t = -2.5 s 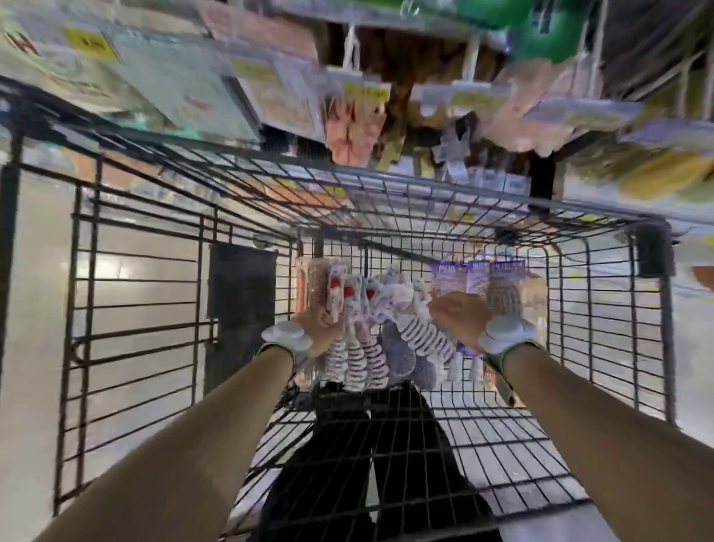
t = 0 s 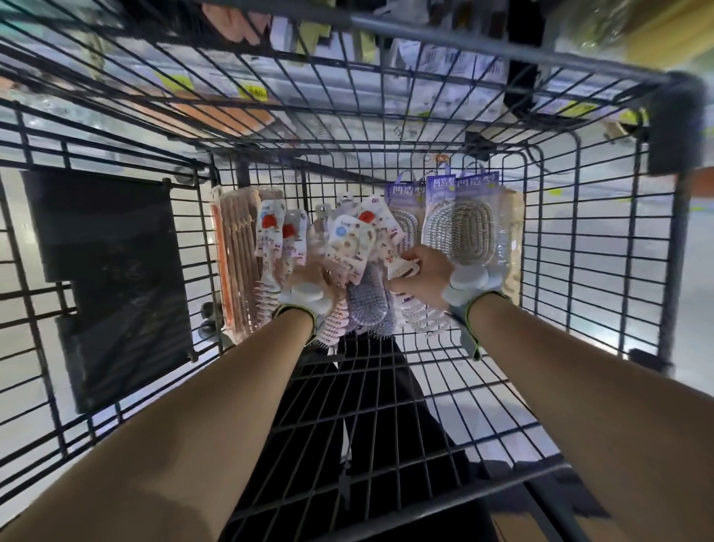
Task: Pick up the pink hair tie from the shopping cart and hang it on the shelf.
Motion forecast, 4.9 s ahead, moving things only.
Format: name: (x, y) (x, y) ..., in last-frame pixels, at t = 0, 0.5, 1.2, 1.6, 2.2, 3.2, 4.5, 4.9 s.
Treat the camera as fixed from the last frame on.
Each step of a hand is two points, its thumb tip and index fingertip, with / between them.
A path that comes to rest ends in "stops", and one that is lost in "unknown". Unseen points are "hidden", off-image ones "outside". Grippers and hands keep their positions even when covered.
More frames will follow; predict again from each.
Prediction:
pink vented hairbrush with card: (338, 282) (333, 255) (225, 179) hidden hidden hidden hidden hidden
pale pink vented hairbrush with card: (402, 268) (405, 263) (428, 166) hidden hidden hidden hidden hidden
left hand: (340, 286)/(327, 277) (342, 266)/(317, 249) (250, 195)/(199, 163) outside unknown
right hand: (384, 284)/(399, 256) (387, 280)/(395, 243) (369, 185)/(381, 99) unknown

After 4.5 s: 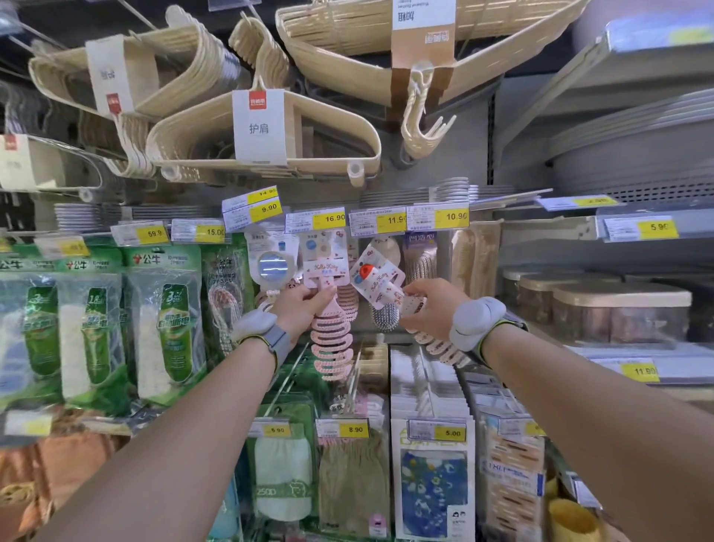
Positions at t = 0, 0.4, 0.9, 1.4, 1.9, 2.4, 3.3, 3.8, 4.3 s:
pink vented hairbrush with card: (329, 304) (328, 299) (335, 292) (359, 300) (359, 300) (359, 300) (359, 300) hidden hidden
pale pink vented hairbrush with card: (408, 305) (406, 301) (402, 309) (374, 313) (351, 314) (339, 305) hidden hidden (345, 283)
left hand: (333, 286)/(327, 307) (332, 277)/(317, 305) (329, 276)/(319, 287) (345, 264)/(338, 292) (354, 301)/(332, 289) (345, 287)/(332, 276) unknown
right hand: (401, 318)/(398, 296) (400, 310)/(402, 278) (401, 318)/(403, 288) (369, 324)/(375, 288) (341, 323)/(362, 286) (361, 306)/(367, 296) (378, 326)/(374, 322) (390, 332)/(387, 331) (393, 349)/(396, 359)

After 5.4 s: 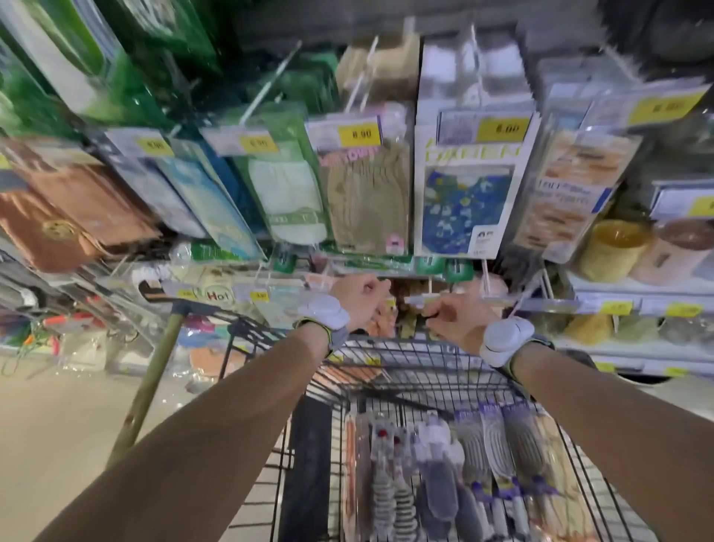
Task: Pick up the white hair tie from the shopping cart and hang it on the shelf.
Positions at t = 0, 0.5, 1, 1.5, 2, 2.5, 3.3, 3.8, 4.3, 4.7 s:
white vented hairbrush with card: (383, 478) (383, 478) (383, 478) (386, 474) (392, 463) (387, 397) (344, 184) outside outside outside
white vented hairbrush with card: (403, 489) (403, 489) (403, 489) (404, 487) (423, 469) (454, 396) (481, 227) outside outside outside
left hand: (388, 283)/(382, 303) (394, 421)/(384, 435) (387, 471)/(377, 462) (393, 477)/(374, 463) (406, 467)/(396, 451) (392, 387)/(381, 354) (355, 175)/(345, 103) outside outside outside
right hand: (429, 322)/(425, 319) (443, 423)/(443, 429) (416, 477)/(419, 485) (398, 493)/(401, 493) (410, 454)/(417, 460) (444, 387)/(453, 383) (464, 209)/(498, 207) outside outside outside

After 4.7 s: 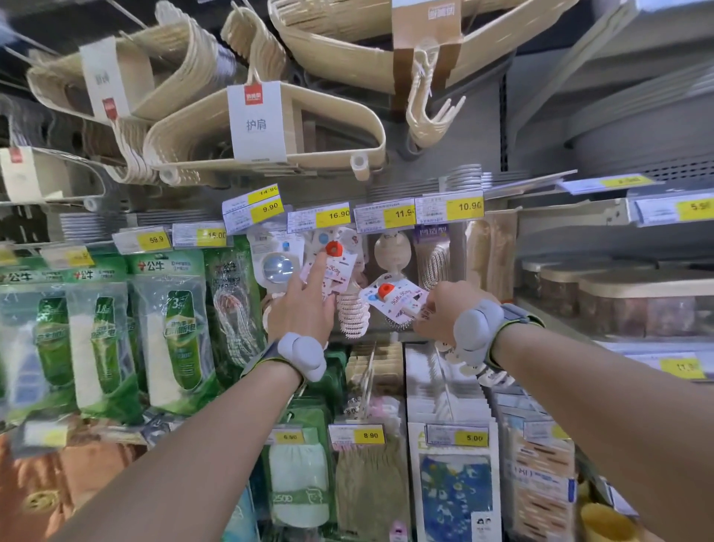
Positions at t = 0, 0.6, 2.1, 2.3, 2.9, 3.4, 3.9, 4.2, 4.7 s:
white vented hairbrush with card: (324, 296) (320, 292) (348, 285) (357, 292) stops
white vented hairbrush with card: (435, 326) (427, 320) (423, 323) (405, 311) (361, 316) (328, 311) (328, 309) (330, 303) (334, 308)
left hand: (329, 292)/(320, 247) (328, 289)/(312, 247) (343, 287)/(332, 267) (340, 290)/(346, 283) (367, 287)/(348, 278) (333, 276)/(310, 259) (329, 273)/(302, 245) stops
right hand: (423, 319)/(442, 318) (409, 313)/(429, 315) (407, 328)/(417, 321) (382, 324)/(394, 319) (358, 310)/(375, 307) (418, 203)/(416, 171) (410, 215)/(414, 199) stops

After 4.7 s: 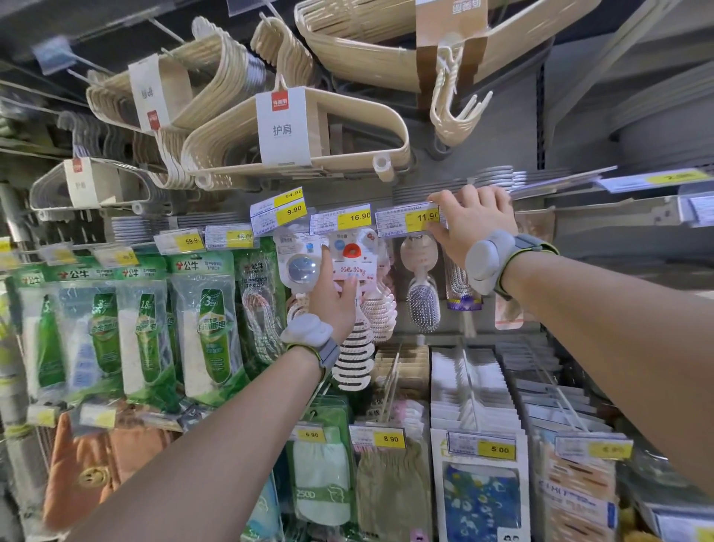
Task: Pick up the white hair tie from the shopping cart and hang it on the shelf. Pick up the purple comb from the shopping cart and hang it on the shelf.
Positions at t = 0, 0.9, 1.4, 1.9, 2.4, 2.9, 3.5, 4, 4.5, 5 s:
white vented hairbrush with card: (354, 308) (362, 295) (370, 291) stops
left hand: (351, 274)/(320, 246) (363, 280)/(345, 275) (344, 242)/(305, 214) (344, 285)/(349, 232) (369, 323)/(363, 310) (407, 502)/(400, 500) outside outside outside outside
right hand: (430, 219)/(437, 196) (429, 220)/(436, 196) (430, 221)/(436, 199) (433, 240)/(431, 188) (439, 299)/(422, 245) (449, 501)/(443, 478) outside outside outside outside

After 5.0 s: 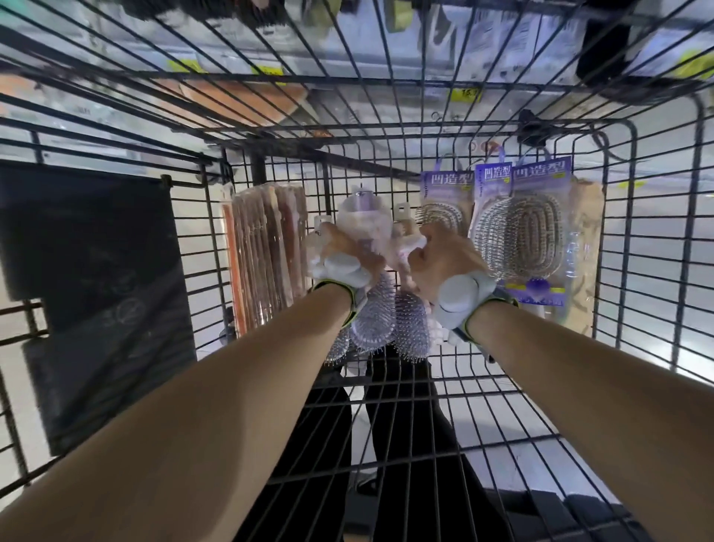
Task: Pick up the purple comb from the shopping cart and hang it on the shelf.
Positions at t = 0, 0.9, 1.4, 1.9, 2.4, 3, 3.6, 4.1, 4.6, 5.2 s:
purple hairbrush with round tag: (369, 272) (284, 293) (291, 306) (260, 347) hidden hidden hidden hidden hidden hidden
purple hairbrush with pinkish handle: (409, 288) (402, 286) (398, 284) (397, 265) (587, 186) hidden hidden hidden hidden hidden
left hand: (366, 257)/(342, 232) (329, 280)/(295, 250) (329, 291)/(287, 240) (326, 274)/(265, 205) (290, 158)/outside unknown

